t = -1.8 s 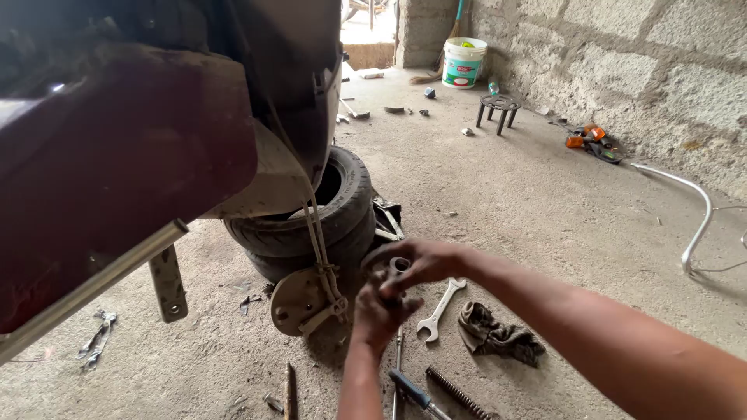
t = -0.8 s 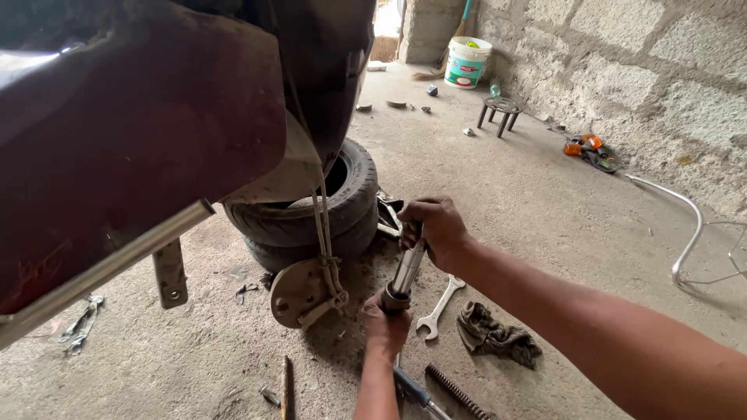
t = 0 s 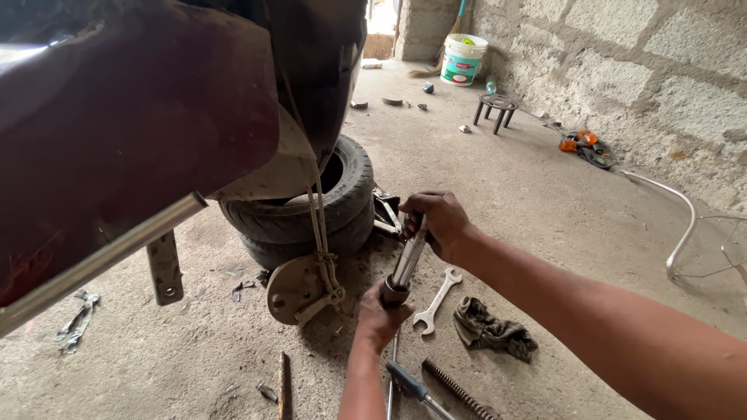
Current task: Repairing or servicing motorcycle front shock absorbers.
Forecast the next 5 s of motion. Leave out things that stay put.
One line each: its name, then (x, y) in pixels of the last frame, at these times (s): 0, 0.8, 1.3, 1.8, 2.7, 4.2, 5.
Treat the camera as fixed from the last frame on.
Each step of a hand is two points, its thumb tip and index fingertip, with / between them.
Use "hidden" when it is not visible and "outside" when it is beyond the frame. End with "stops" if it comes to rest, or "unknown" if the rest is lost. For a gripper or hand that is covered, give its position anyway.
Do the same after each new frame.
front fork shock absorber: (394, 292) (397, 272) (357, 278) (333, 314) (328, 319) hidden hidden
dirty rag: (493, 329) (493, 329) (493, 329) (493, 329) (472, 322) hidden hidden
left hand: (419, 305)/(408, 286) (403, 268)/(405, 263) (374, 275)/(356, 272) (349, 313)/(327, 322) (422, 270)/(419, 275) unknown
right hand: (403, 205)/(408, 211) (388, 227)/(396, 237) (374, 240)/(376, 241) (471, 294)/(480, 291) (452, 305)/(462, 296) unknown

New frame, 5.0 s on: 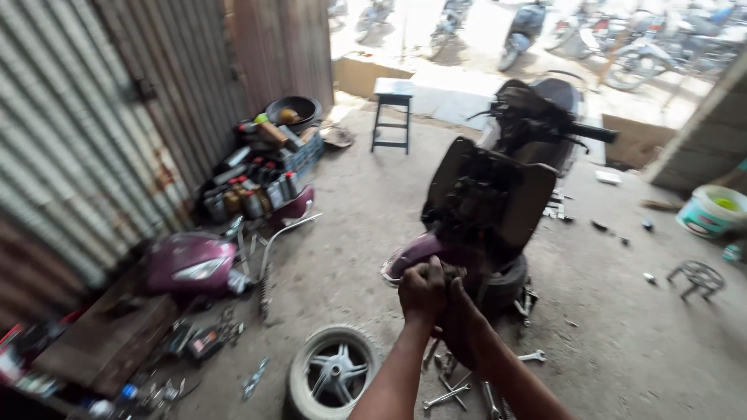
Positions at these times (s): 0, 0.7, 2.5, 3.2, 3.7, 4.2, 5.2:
dirty rag: (447, 280) (331, 316) hidden hidden outside outside outside
left hand: (439, 258)/(440, 278) (322, 301)/(310, 299) unknown
right hand: (458, 284)/(420, 284) (328, 354)/(331, 327) unknown

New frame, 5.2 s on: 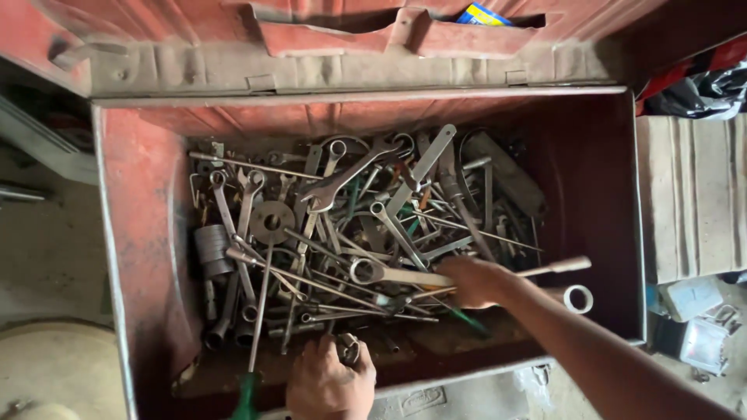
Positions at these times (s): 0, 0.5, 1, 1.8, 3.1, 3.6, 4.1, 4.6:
yellow-handled screwdriver: hidden (460, 246) (412, 291) (463, 290) (499, 279) (451, 302) (465, 316) (385, 309)
green-handled screwdriver: hidden hidden hidden hidden (564, 266) (518, 268) (472, 270) (427, 273)
T-handle socket wrench: (514, 275) (488, 245) (459, 237) stops
left hand: (355, 342)/(334, 342) (349, 342)/(330, 345) (346, 342)/(329, 349) (344, 344)/(330, 353) (351, 343)/(339, 347) (353, 337)/(331, 333) (352, 340)/(328, 329) (362, 334)/(335, 319)
right hand: (452, 302)/(438, 282) (489, 270)/(461, 238) (435, 289)/(419, 279) (483, 289)/(483, 292) (520, 283)/(504, 269) (460, 312)/(447, 302) (450, 299)/(453, 300) (396, 299)/(376, 288)

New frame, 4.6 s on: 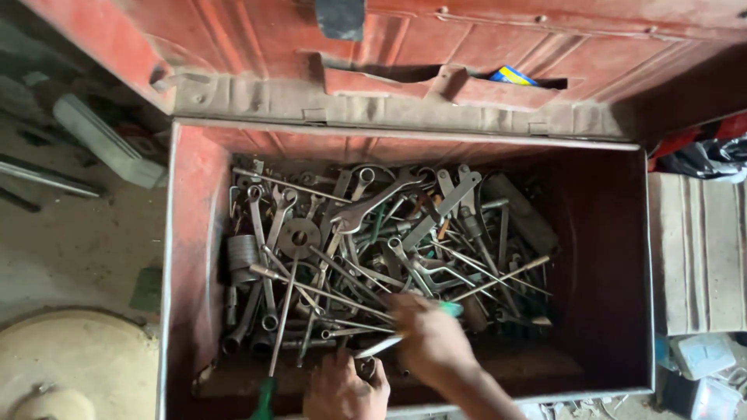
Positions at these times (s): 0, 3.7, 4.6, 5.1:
yellow-handled screwdriver: (397, 338) hidden outside outside
green-handled screwdriver: (444, 309) hidden outside outside

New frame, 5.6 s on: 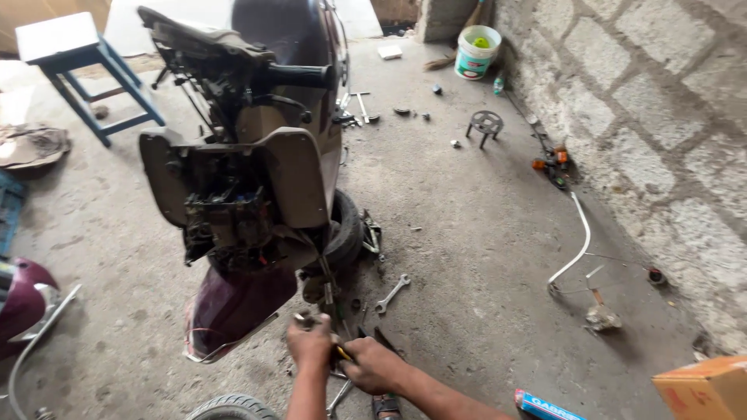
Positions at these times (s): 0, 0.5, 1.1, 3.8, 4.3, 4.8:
dirty rag: (308, 323) (332, 328) (320, 317) hidden (365, 352) (365, 352)
yellow-handled screwdriver: (344, 352) (391, 303) hidden (408, 371) (386, 295) (369, 297)
green-handled screwdriver: hidden hidden (337, 308) (346, 334) stops
left hand: (326, 318)/(309, 318) (324, 284)/(340, 302) (331, 315)/(329, 310) unknown
right hand: (345, 363)/(350, 362) (393, 331)/(393, 324) (392, 325)/(395, 327) (412, 372)/(421, 377) (389, 297)/(401, 304) (375, 300)/(391, 304)

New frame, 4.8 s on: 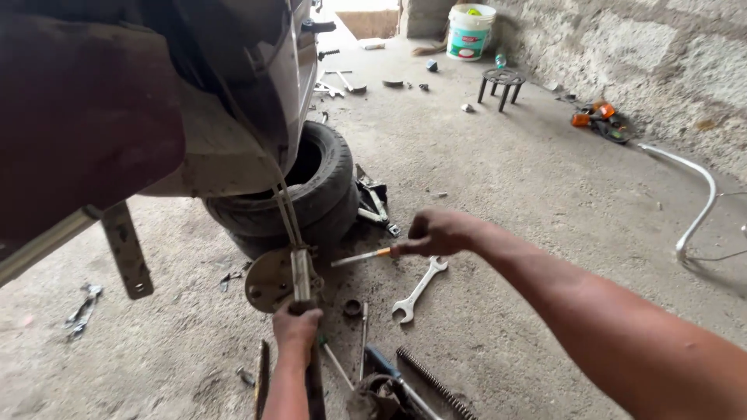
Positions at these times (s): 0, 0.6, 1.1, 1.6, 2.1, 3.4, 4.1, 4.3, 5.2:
front fork shock absorber: (305, 310) (296, 336) (297, 337) (296, 330) (294, 326) (297, 331) (288, 332) (286, 328) (298, 330)
yellow-handled screwdriver: (383, 252) (367, 244) (363, 250) (364, 260) (359, 251) (342, 281) (351, 262) (354, 257) (358, 259)
left hand: (317, 315)/(306, 309) (316, 328)/(315, 296) (318, 330)/(318, 291) (329, 321)/(315, 282) (337, 307)/(318, 290) (333, 306)/(324, 291) (337, 304)/(317, 288) (332, 302)/(308, 287) (330, 313)/(317, 287)
right hand: (397, 254)/(433, 261) (382, 248)/(399, 237) (392, 241)/(381, 241) (394, 244)/(377, 244) (386, 230)/(391, 236) (363, 256)/(362, 261) (381, 244)/(382, 244) (382, 242)/(383, 240) (383, 242)/(389, 239)

